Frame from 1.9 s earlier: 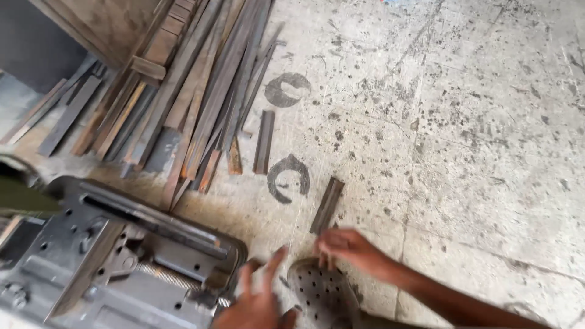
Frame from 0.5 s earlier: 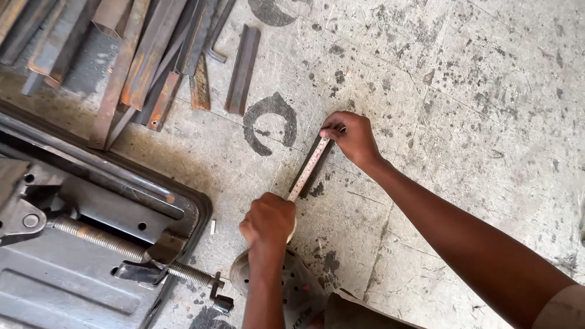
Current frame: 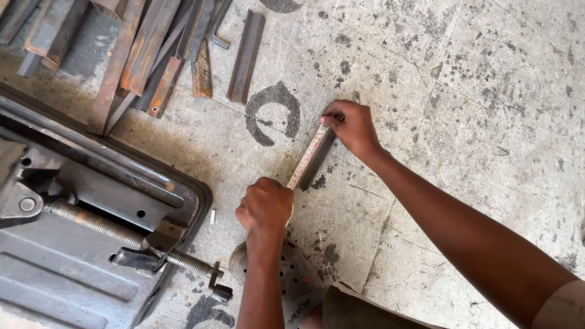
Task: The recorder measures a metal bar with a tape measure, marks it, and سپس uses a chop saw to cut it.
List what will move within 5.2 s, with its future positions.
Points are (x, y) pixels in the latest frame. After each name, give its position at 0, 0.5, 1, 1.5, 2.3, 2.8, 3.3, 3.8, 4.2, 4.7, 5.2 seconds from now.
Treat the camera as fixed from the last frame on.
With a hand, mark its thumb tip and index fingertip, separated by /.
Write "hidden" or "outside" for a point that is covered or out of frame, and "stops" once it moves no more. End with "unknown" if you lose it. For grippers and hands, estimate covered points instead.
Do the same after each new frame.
small white chalk piece: hidden hidden (366, 58) (355, 87) (318, 145) (320, 146) (324, 151) stops
left hand: (277, 197)/(283, 205) (279, 191)/(280, 191) (271, 190)/(271, 188) (271, 193)/(275, 202) (277, 195)/(275, 197) (281, 194)/(275, 197) (272, 188)/(277, 187) (276, 191)/(284, 188) (279, 185)/(284, 185) (279, 184)/(278, 187) (282, 188)/(286, 187)
right hand: (321, 119)/(323, 119) (356, 77)/(353, 62) (368, 59)/(361, 47) (355, 91)/(353, 85) (322, 148)/(321, 142) (325, 149)/(324, 143) (329, 153)/(327, 147) (329, 157)/(327, 152) stops

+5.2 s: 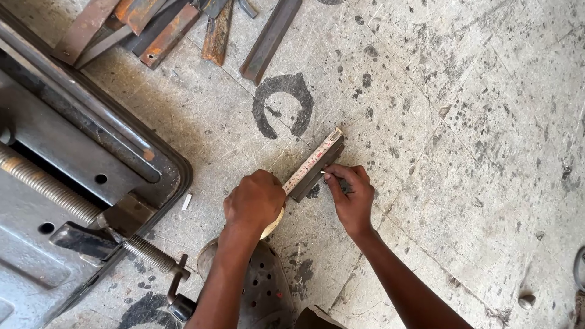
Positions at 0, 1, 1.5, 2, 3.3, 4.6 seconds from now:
small white chalk piece: (323, 173) (322, 165) (321, 167) (324, 168) hidden (322, 159)
left hand: (274, 195)/(277, 195) (284, 204)/(284, 197) (283, 203)/(285, 196) (284, 203)/(286, 196) (274, 191)/(275, 188) (278, 197)/(280, 191)
right hand: (326, 177)/(327, 171) (328, 169)/(325, 161) (327, 170)/(324, 162) (328, 170)/(324, 163) (330, 177)/(324, 170) (326, 164)/(322, 156)

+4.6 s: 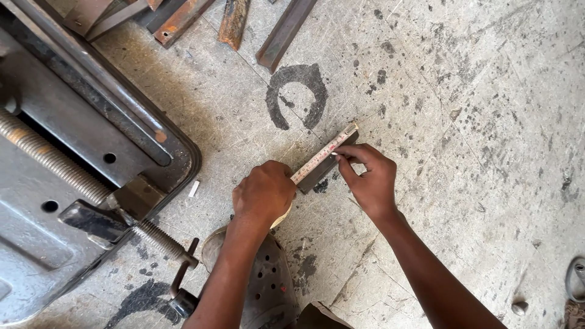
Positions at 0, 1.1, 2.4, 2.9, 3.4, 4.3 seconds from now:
blue tape measure: (281, 210) (282, 210) (282, 209) (281, 201) (280, 193) (239, 161)
left hand: (287, 188)/(288, 183) (289, 188)/(289, 185) (285, 191)/(289, 181) (281, 188)/(285, 185) (280, 184)/(286, 169) (296, 175)/(311, 155)
right hand: (338, 158)/(335, 150) (338, 160)/(335, 153) (348, 174)/(341, 166) (346, 173)/(339, 164) (347, 175)/(340, 165) (337, 146)/(332, 141)

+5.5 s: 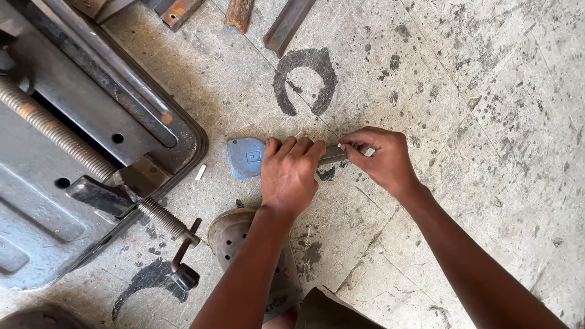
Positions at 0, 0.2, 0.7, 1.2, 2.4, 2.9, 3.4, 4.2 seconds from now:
short dark angle iron bar: (333, 154) (332, 154) (333, 153) (333, 154) (335, 163) (234, 65) (110, 18) outside
left hand: (302, 166)/(319, 152) (302, 165)/(318, 152) (302, 167)/(319, 149) (303, 167)/(320, 150) (306, 169)/(311, 161) (48, 109)/(34, 67) outside/(59, 15) outside
right hand: (345, 149)/(342, 142) (346, 149)/(343, 140) (345, 148)/(342, 140) (344, 150)/(342, 142) (347, 170)/(346, 158) (261, 78)/(262, 69) (121, 1)/outside outside

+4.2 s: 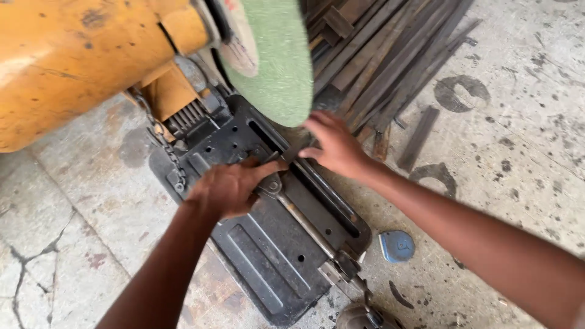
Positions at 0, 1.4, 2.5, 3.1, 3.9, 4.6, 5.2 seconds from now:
short dark angle iron bar: (292, 154) (280, 162) stops
short dark angle iron bar: (418, 138) (283, 277) (195, 285) (207, 240) (206, 223) (210, 219) (217, 213)
left hand: (261, 195)/(285, 161) (278, 318)/(252, 281) (199, 259)/(201, 247) (197, 244)/(203, 232) (210, 235)/(186, 214) (214, 232)/(182, 204) (217, 228)/(203, 205)
right hand: (299, 156)/(298, 137) (282, 322)/(283, 325) (332, 309)/(326, 307) (345, 316)/(338, 312) (356, 310)/(351, 307) (369, 310)/(363, 306) (380, 295)/(376, 268)

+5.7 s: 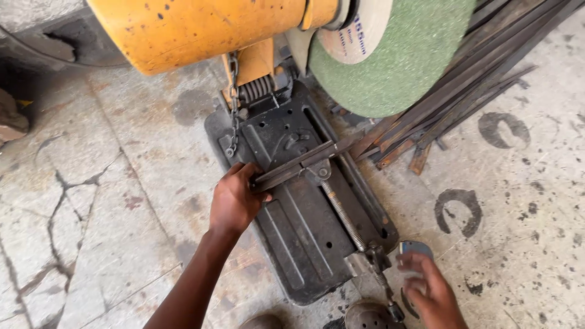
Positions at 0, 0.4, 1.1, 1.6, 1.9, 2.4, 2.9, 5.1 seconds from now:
short dark angle iron bar: (335, 149) (344, 145) (335, 133) (335, 133) (335, 133) (335, 133) (335, 133) hidden
short dark angle iron bar: (274, 178) (281, 179) (281, 165) (276, 170) (269, 166) (269, 168) (271, 165) (424, 229)
yellow chop saw with green disc: (274, 18) (274, 18) (274, 18) (309, 63) (327, 86) (321, 85) (321, 82) hidden
left hand: (270, 197)/(262, 174) (275, 193)/(264, 174) (272, 185)/(263, 172) (268, 188)/(260, 177) (264, 183)/(252, 177) (262, 185)/(248, 179) (263, 182)/(250, 177) (431, 238)/(431, 243)
right hand: (404, 281)/(402, 256) (364, 149)/(376, 129) outside unknown

